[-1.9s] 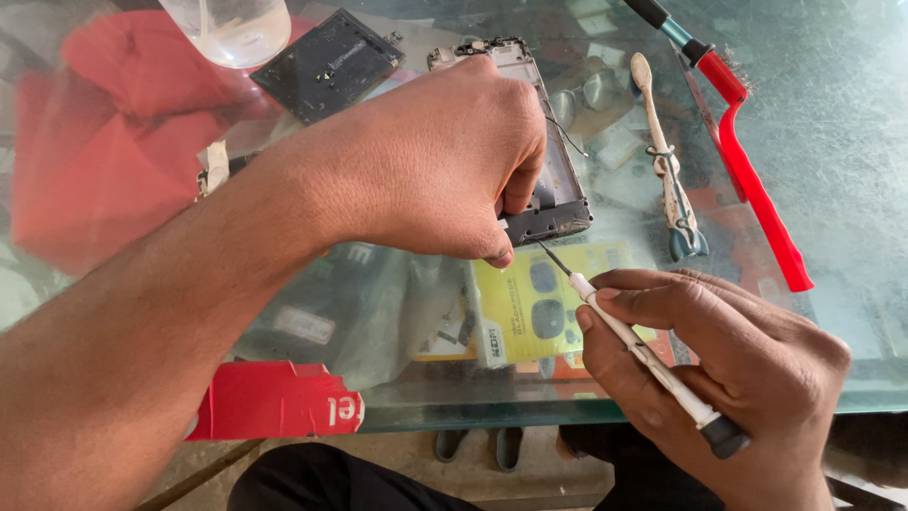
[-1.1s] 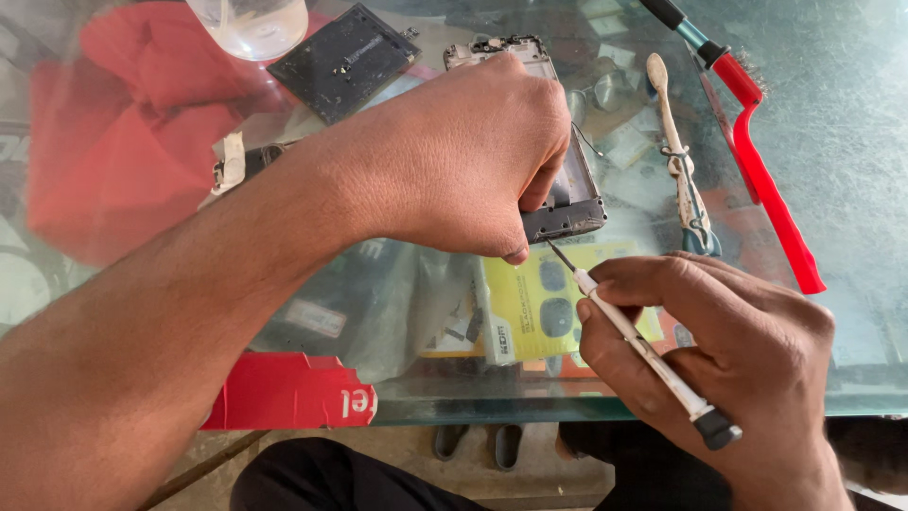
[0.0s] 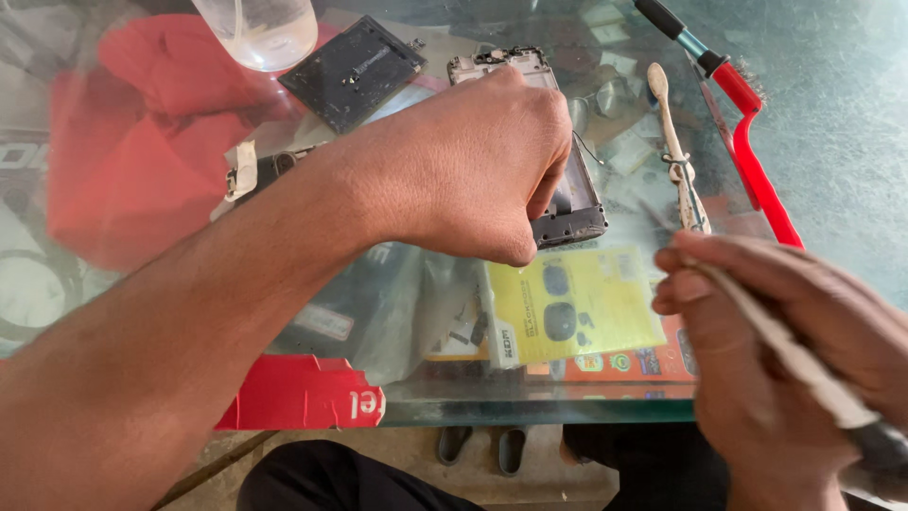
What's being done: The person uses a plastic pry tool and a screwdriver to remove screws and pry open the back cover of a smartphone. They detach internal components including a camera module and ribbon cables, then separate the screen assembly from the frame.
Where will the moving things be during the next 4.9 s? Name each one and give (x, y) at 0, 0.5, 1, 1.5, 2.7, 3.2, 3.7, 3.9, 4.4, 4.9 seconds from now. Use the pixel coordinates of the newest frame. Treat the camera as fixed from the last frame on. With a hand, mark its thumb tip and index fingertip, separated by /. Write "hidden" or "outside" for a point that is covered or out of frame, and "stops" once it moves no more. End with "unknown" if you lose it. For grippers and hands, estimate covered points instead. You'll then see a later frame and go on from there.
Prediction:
white precision screwdriver: (777, 338) (801, 51) (723, 191) (662, 224) (678, 211) (734, 166) (756, 138) (763, 135) (782, 133) (777, 137)
smartphone frame with screen: (565, 159) (560, 151) (542, 127) (548, 133) (557, 142) (572, 141) (556, 149) stops
black loudspeaker module: (565, 227) (565, 227) (565, 227) (572, 228) (577, 231) (592, 198) (588, 185) (586, 180) (594, 177) (592, 174)
left hand: (501, 240)/(506, 214) (505, 251)/(508, 211) (523, 236)/(521, 215) (529, 237)/(527, 211) (524, 250)/(521, 222) (564, 229)/(542, 198) (561, 166)/(557, 192) (575, 145)/(556, 193) (566, 164)/(581, 179) (595, 170)/(591, 159)
right hand: (696, 278)/(706, 253) (751, 88)/(705, 101) (636, 221)/(631, 196) (611, 237)/(631, 199) (625, 255)/(659, 191) (642, 205)/(697, 163) (651, 157)/(707, 151) (651, 149)/(710, 140) (671, 134)/(725, 132) (661, 134)/(724, 129)

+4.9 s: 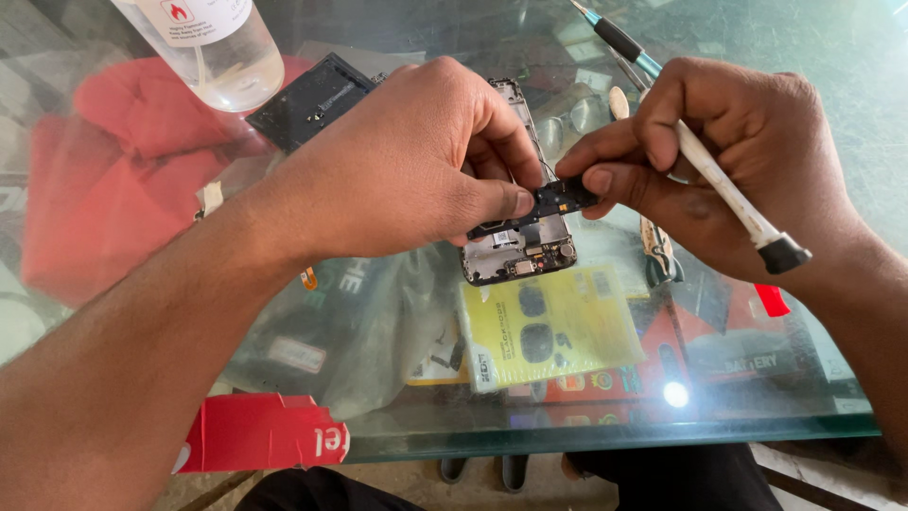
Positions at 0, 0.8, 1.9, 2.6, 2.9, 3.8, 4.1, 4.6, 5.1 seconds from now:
white precision screwdriver: (707, 168) (732, 134) (731, 116) (703, 361) (638, 350) (630, 351) (628, 353) (631, 358) (621, 358)
black loudspeaker module: (539, 204) hidden (368, 103) (296, 163) stops
left hand: (531, 205)/(530, 193) (381, 112)/(395, 76) (309, 121)/(322, 109) (454, 254)/(447, 236) (442, 246)/(436, 233) (467, 265)/(455, 251) (467, 266)/(452, 251) (463, 265)/(463, 260) (466, 264)/(460, 261)
right hand: (600, 165)/(655, 161) (604, 123)/(662, 92) (675, 117)/(681, 92) (641, 311)/(672, 314) (593, 309)/(615, 302) (592, 322)/(616, 318) (598, 324)/(614, 314) (595, 317)/(614, 316) (583, 323)/(602, 325)

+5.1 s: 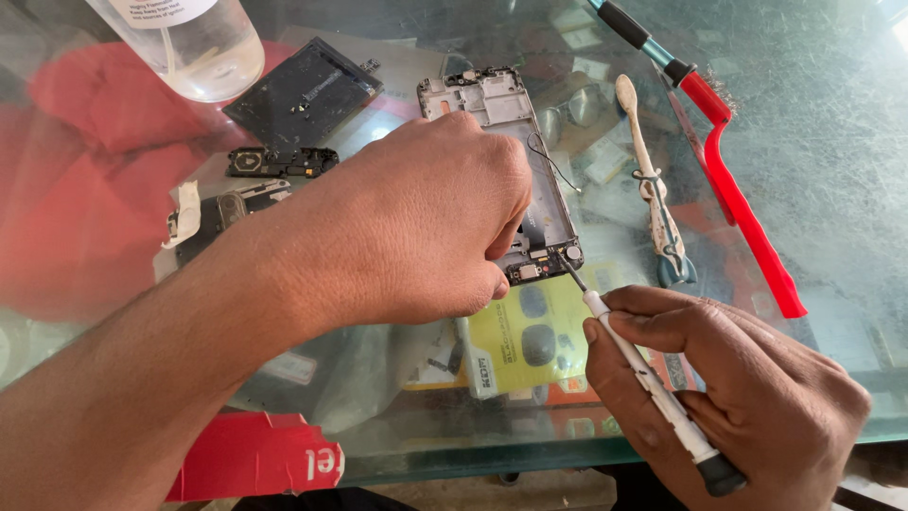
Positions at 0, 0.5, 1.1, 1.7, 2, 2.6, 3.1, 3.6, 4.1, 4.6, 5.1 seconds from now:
white precision screwdriver: (647, 376) (664, 355) (656, 394) (655, 390) (664, 379) (620, 120) (608, 145) (726, 80) (836, 13) outside (727, 99)
smartphone frame with screen: (515, 173) (519, 185) (518, 186) (517, 181) (517, 180) (504, 177) (509, 179) (514, 180) (521, 181) (519, 181) (501, 190)
thin black antenna wire: (552, 162) (552, 162) (552, 162) (552, 162) (552, 162) (539, 165) (540, 163) (588, 141) (696, 149) (720, 86) (589, 190)
left hand: (474, 273)/(467, 270) (466, 281)/(469, 274) (464, 278)/(470, 272) (459, 274)/(472, 269) (462, 277)/(472, 272) (445, 278)/(451, 263) (459, 283)/(469, 266) (468, 295)/(466, 263) (476, 298)/(459, 273) (474, 296)/(461, 267) (595, 225)/(563, 186)
right hand: (603, 337)/(624, 340) (620, 318)/(642, 317) (605, 353)/(633, 341) (602, 348)/(629, 339) (627, 340)/(648, 323) (549, 182)/(580, 140) (553, 183)/(582, 153) (617, 147)/(647, 97) (782, 137)/(809, 51) (771, 102)/(819, 50) (619, 170)/(666, 114)

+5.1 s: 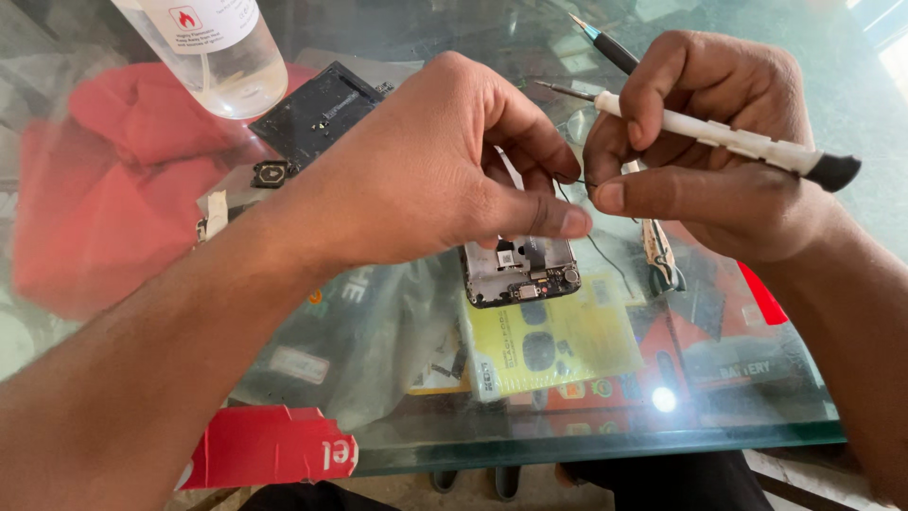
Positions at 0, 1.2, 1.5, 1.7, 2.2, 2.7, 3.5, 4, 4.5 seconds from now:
white precision screwdriver: (702, 131) (682, 109) (685, 109) (706, 95) (734, 89) (630, 180) (687, 125) (778, 75) (762, 65)
smartphone frame with screen: (514, 234) (514, 234) (514, 234) (514, 234) (514, 234) (517, 209) (507, 214) stops
thin black antenna wire: (585, 206) hidden hidden hidden (227, 164) stops
black ribbon cable: (535, 253) (535, 253) (535, 253) (535, 253) (535, 253) (541, 257) (552, 147) (562, 80) (582, 112)
left hand: (590, 235)/(563, 202) (209, 77)/(206, 67) (227, 73)/(198, 55) (368, 74)/(321, 48) (494, 236)/(553, 225) (511, 256)/(559, 234) (529, 157)/(524, 140) (499, 91)/(477, 83) (525, 81)/(510, 71)
right hand: (611, 188)/(651, 142) (588, 115)/(622, 103) (598, 107)/(619, 101) (687, 57)/(606, 74) (700, 63)/(637, 90) (567, 232)/(576, 175) (575, 129)/(623, 114) (663, 63)/(715, 53) (693, 35)/(676, 58)

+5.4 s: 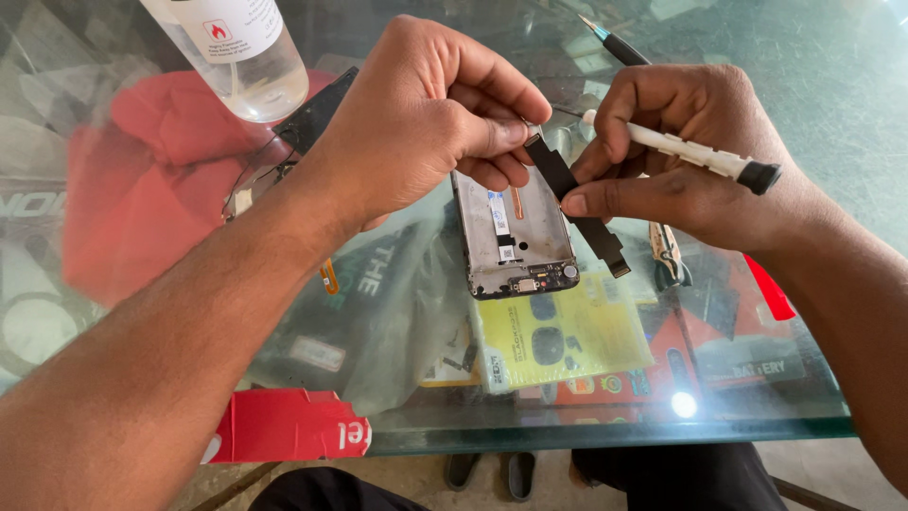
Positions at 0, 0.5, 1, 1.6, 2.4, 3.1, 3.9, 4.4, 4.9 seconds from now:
white precision screwdriver: (664, 143) (660, 146) (665, 125) (655, 138) (548, 217) (619, 113) (655, 96) (661, 99) (663, 114)
smartphone frame with screen: (511, 206) (511, 206) (511, 206) (511, 206) (490, 177) (503, 115) (532, 108) (534, 113) (536, 127)
black ribbon cable: (575, 202) (567, 203) (441, 46) (231, 173) stops
left hand: (518, 126)/(539, 116) (544, 126)/(537, 117) outside (160, 160)/(147, 152) (421, 81)/(427, 88) (476, 34)/outside (544, 60)/outside (547, 70)/outside (550, 82)/outside
right hand: (573, 202)/(614, 165) (570, 202)/(611, 166) (582, 162)/(617, 144) (572, 149)/(615, 142) (494, 260)/(554, 182) (561, 160)/(587, 133) (563, 181)/(603, 101) (564, 183)/(623, 107) (558, 193)/(623, 120)

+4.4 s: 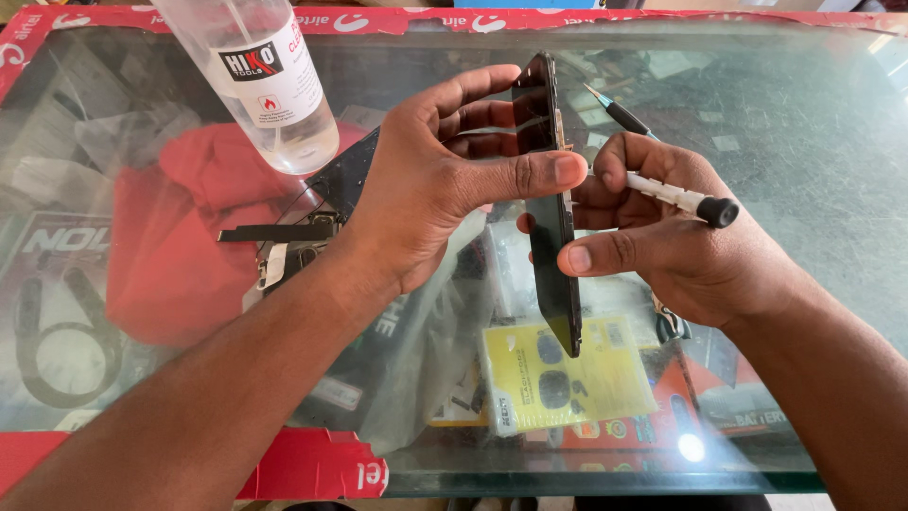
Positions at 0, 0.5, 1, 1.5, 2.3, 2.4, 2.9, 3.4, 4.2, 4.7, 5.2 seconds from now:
white precision screwdriver: (658, 190) (661, 204) (661, 206) (660, 206) (644, 181) (636, 197) (620, 200) (621, 201) (597, 215) stops
smartphone frame with screen: (550, 203) (551, 215) (547, 217) (549, 215) (553, 203) (551, 215) (546, 229) (551, 235) (547, 257) stops
left hand: (563, 174)/(532, 79) (565, 183)/(540, 87) (566, 182)/(547, 93) (565, 180)/(548, 99) (515, 127)/(522, 52) (544, 132)/(539, 52) (563, 157)/(549, 88) (535, 139)/(545, 89) (538, 160)/(533, 121) (540, 160)/(542, 124) (544, 156)/(552, 101)
right hand: (575, 256)/(626, 193) (569, 265)/(626, 205) (570, 260)/(615, 201) (572, 257)/(618, 204) (586, 179)/(557, 148) (574, 180)/(526, 170) (589, 228)/(519, 173) (577, 259)/(525, 175) (562, 268)/(512, 207) (565, 264)/(512, 209) (566, 260)/(511, 212)

